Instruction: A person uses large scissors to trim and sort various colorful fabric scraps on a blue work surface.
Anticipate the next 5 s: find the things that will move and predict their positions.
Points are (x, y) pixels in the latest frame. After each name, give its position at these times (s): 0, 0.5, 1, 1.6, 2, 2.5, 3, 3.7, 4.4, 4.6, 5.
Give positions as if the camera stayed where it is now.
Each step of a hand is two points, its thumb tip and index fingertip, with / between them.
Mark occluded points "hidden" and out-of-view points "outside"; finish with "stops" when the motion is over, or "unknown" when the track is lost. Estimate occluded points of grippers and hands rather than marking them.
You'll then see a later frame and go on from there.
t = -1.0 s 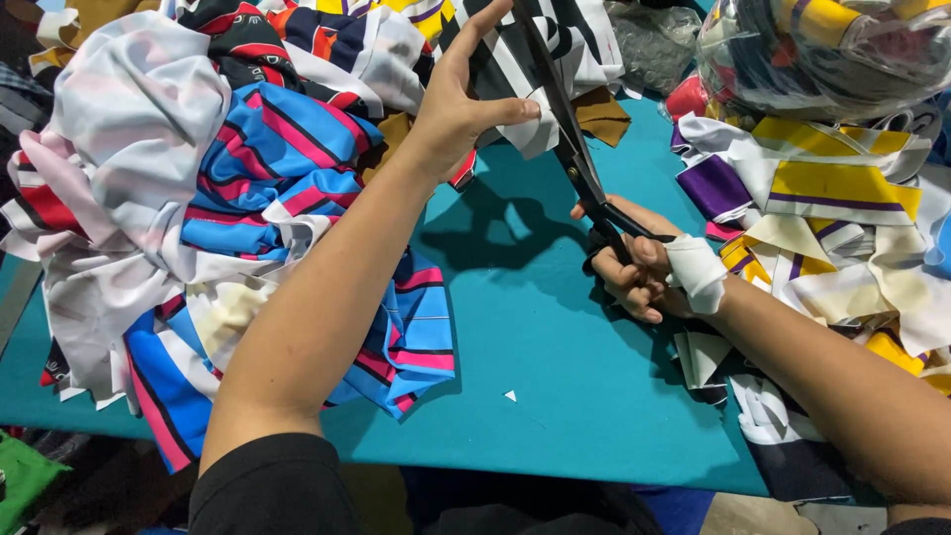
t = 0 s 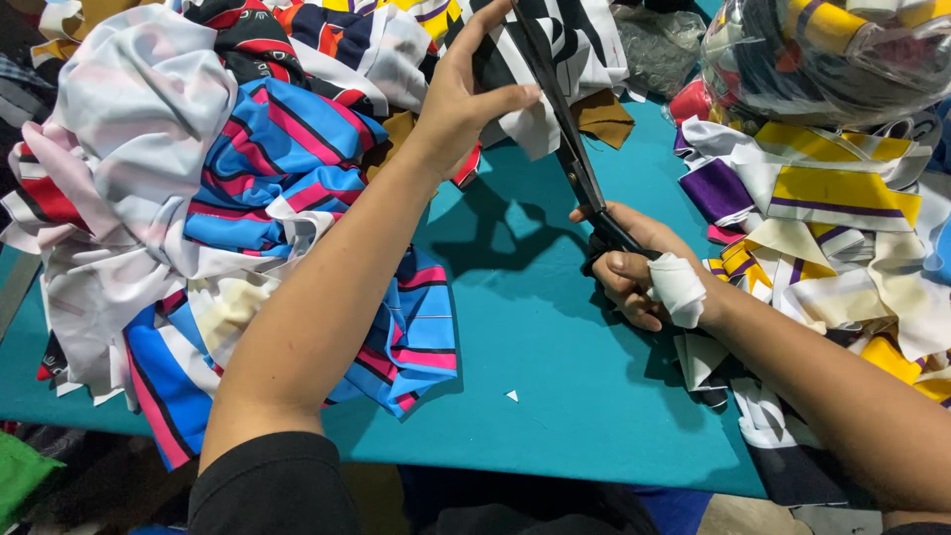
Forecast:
left hand: (533, 95)/(508, 4) (535, 94)/(515, 11) (538, 100)/(513, 12) (533, 90)/(507, 6) (522, 75)/(505, 6) (540, 93)/(507, 2) (543, 97)/(504, 0) (524, 74)/(505, 3) (544, 100)/(513, 4) (544, 102)/(512, 2) (523, 71)/(507, 4)

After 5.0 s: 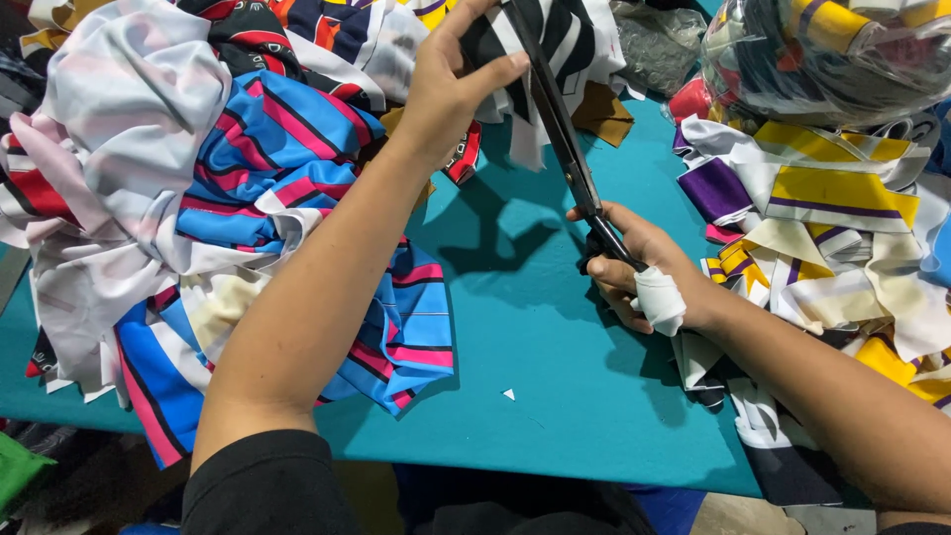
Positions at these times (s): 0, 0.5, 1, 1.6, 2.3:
left hand: (523, 66)/outside (538, 94)/outside (537, 94)/outside (521, 67)/(507, 1) (544, 97)/outside

